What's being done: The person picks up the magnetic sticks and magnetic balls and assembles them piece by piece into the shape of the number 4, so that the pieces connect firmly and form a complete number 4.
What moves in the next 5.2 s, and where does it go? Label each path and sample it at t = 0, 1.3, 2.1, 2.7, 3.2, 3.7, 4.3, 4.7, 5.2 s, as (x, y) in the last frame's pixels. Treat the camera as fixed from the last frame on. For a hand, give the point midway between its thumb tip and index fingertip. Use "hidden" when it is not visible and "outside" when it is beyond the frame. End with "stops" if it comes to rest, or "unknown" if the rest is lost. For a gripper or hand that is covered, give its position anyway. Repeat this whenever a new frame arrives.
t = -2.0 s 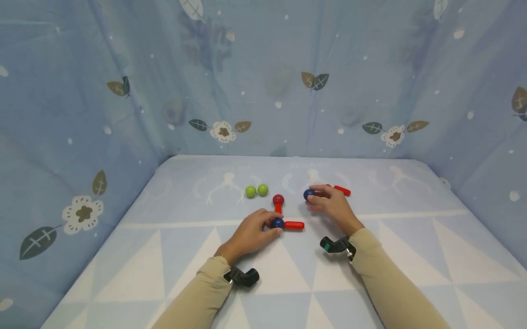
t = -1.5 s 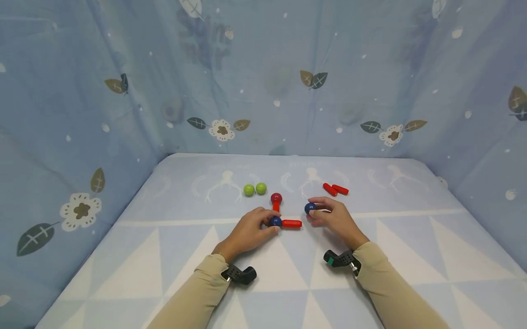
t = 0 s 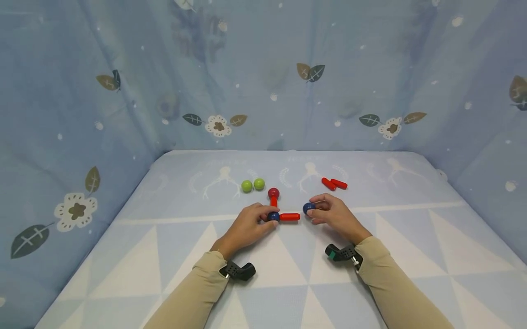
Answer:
right hand: (306, 209) (305, 215) (302, 214) (303, 214) (303, 215) (304, 214) (322, 204) (338, 195) (347, 183)

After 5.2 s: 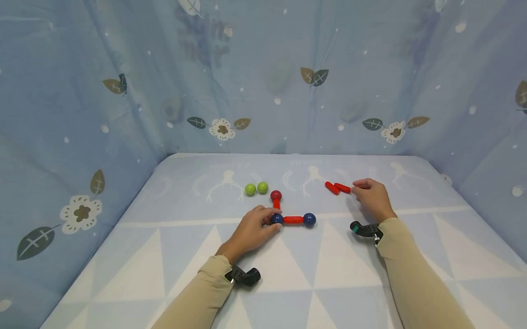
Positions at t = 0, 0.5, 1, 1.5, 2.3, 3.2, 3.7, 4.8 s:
red magnetic stick: (343, 188) (339, 187) (343, 189) (346, 187) (344, 185) (336, 183) (331, 188) (318, 201)
right hand: (351, 186) (339, 187) (346, 189) (347, 187) (346, 182) (338, 183) (330, 183) (318, 196)

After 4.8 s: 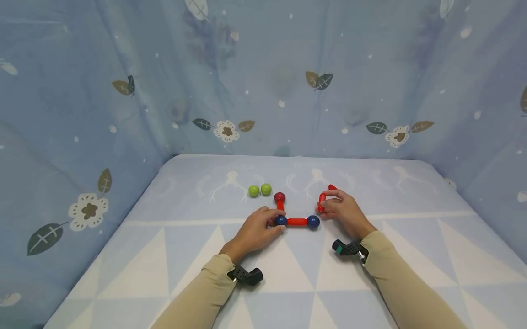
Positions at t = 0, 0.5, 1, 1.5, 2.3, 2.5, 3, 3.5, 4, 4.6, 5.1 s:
red magnetic stick: (321, 203) (315, 205) (313, 206) stops
left hand: (283, 222) (283, 222) (283, 222) (284, 222) (283, 222) (284, 221) (284, 220) (273, 202) (252, 185) stops
right hand: (321, 199) (314, 201) (311, 202) (313, 204) (311, 208) (312, 213) (309, 216) stops

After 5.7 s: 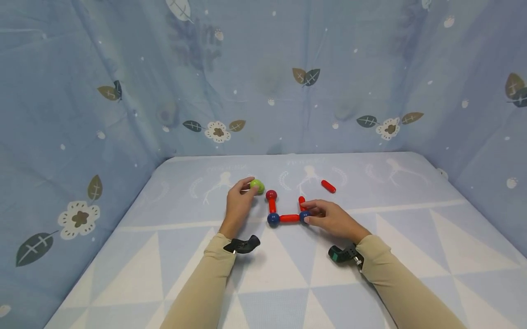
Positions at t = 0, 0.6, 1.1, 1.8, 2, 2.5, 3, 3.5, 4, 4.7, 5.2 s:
green magnetic ball: (255, 186) (259, 184) (277, 178) (295, 186) (297, 186) (299, 190) stops
left hand: (253, 182) (255, 180) (275, 174) (296, 185) (297, 184) (299, 189) (297, 191) (295, 194) stops

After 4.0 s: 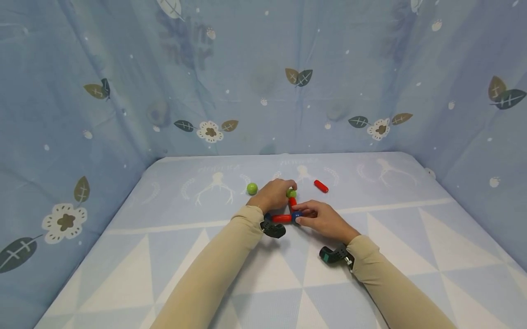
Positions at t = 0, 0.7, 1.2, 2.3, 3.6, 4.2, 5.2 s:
left hand: (289, 195) (289, 195) (289, 195) (287, 191) (264, 217) (266, 219) (268, 214)
right hand: (292, 214) (292, 214) (292, 215) (292, 213) (295, 212) (315, 197) (326, 182)

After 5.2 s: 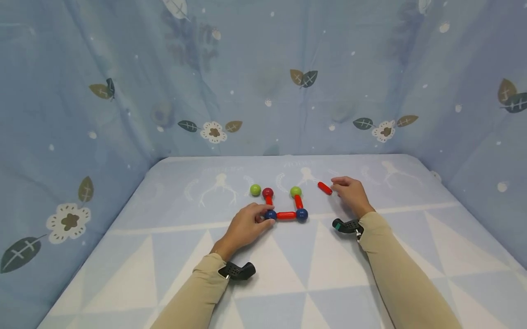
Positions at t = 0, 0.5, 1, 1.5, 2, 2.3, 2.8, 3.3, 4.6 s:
red magnetic stick: (324, 188) (323, 187) (325, 190) (317, 195) (313, 209) (314, 213) (311, 219) (308, 222) (303, 221)
right hand: (330, 184) (324, 185) (324, 187) (317, 192) (314, 202) (312, 206) (307, 212) stops

